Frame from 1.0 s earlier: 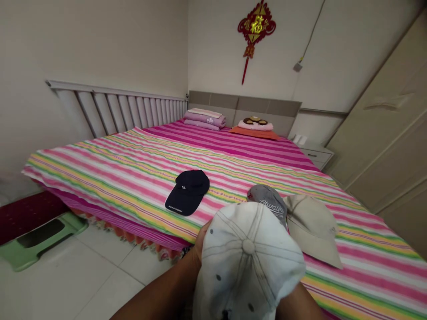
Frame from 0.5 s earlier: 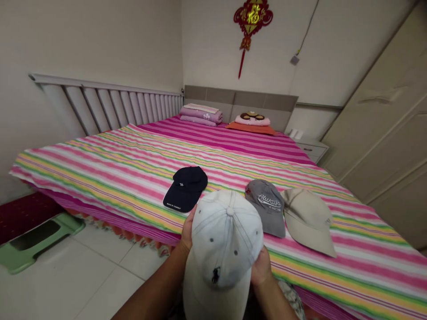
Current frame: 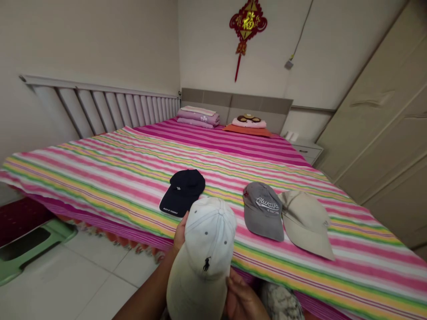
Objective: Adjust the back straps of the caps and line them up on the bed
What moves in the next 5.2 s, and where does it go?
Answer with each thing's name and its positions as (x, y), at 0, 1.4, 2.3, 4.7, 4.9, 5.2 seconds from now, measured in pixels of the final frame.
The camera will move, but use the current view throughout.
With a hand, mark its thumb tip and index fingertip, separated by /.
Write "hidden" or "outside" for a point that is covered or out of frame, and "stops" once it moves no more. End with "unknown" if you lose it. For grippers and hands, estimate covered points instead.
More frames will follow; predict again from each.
pale blue polo cap: (204, 258) (228, 197) stops
left hand: (193, 211)/(210, 210) (213, 209)/(214, 202) (204, 222)/(204, 220) unknown
right hand: (234, 273)/(220, 256) (231, 214)/(238, 205) (226, 234)/(233, 218) (240, 220)/(232, 206) stops

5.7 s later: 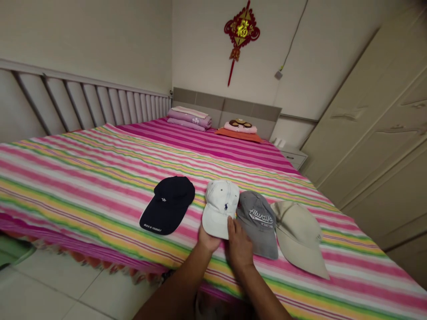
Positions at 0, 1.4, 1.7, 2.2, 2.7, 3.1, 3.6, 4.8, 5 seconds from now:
pale blue polo cap: (221, 207) (221, 223) stops
navy cap: (169, 204) (142, 194) (139, 198) (144, 185) (187, 252) (200, 280) outside outside outside
left hand: (206, 213)/(218, 210) (125, 222)/(123, 223) (128, 224)/(124, 229) (131, 213)/(127, 203) unknown
right hand: (236, 235)/(230, 218) (219, 293)/(212, 280) (220, 294)/(212, 281) (211, 280)/(206, 274) (218, 216)/(203, 212) (250, 292)/(223, 267) unknown

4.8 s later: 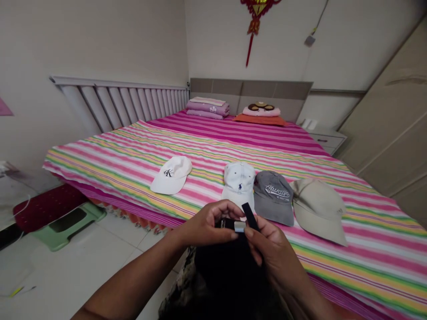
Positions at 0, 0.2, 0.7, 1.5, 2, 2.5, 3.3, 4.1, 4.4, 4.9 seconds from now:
navy cap: (232, 271) (232, 272) (227, 269) (224, 270) (225, 272) (223, 274) stops
left hand: (240, 237)/(243, 222) (236, 232)/(237, 220) (222, 214)/(229, 210) (221, 219)/(225, 212) (223, 222)/(227, 213) (223, 222)/(229, 213) (225, 223)/(225, 199) (226, 228)/(224, 212) (223, 223)/(219, 211) (219, 228)/(220, 218)
right hand: (242, 224)/(240, 230) (242, 223)/(240, 230) (241, 220)/(245, 236) (236, 223)/(242, 236) (234, 221)/(238, 236) (231, 221)/(233, 234) (233, 223)/(239, 224) (232, 222)/(234, 235) (231, 229)/(234, 239) (232, 229)/(237, 240)

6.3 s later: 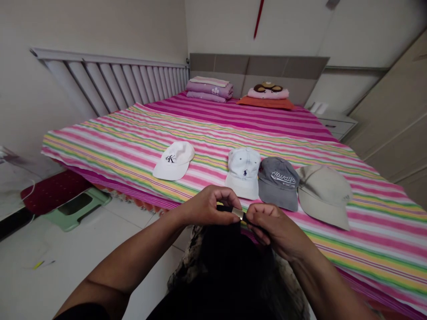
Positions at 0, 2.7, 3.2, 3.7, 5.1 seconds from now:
navy cap: (234, 256) hidden (241, 223) (226, 221) (206, 155)

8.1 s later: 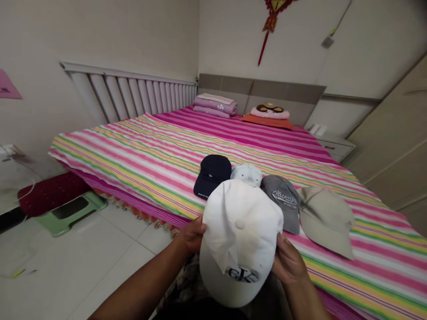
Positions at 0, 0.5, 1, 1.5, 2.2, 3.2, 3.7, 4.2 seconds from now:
white CK cap: (239, 240) (258, 251) (273, 266) (284, 290) (291, 298) (289, 297) (288, 296) (278, 288)
left hand: (207, 229)/(224, 217) (209, 199)/(225, 208) (217, 194)/(233, 203) (232, 207)/(231, 209) (248, 227)/(247, 223) (257, 246)/(259, 235) (255, 230)/(260, 225) (254, 234)/(263, 228)
right hand: (274, 232)/(262, 226) (285, 240)/(264, 237) (309, 266)/(283, 259) (337, 280)/(287, 265) (318, 270)/(306, 276) (305, 249)/(294, 249) (288, 242)/(295, 255) (280, 244)/(288, 255)

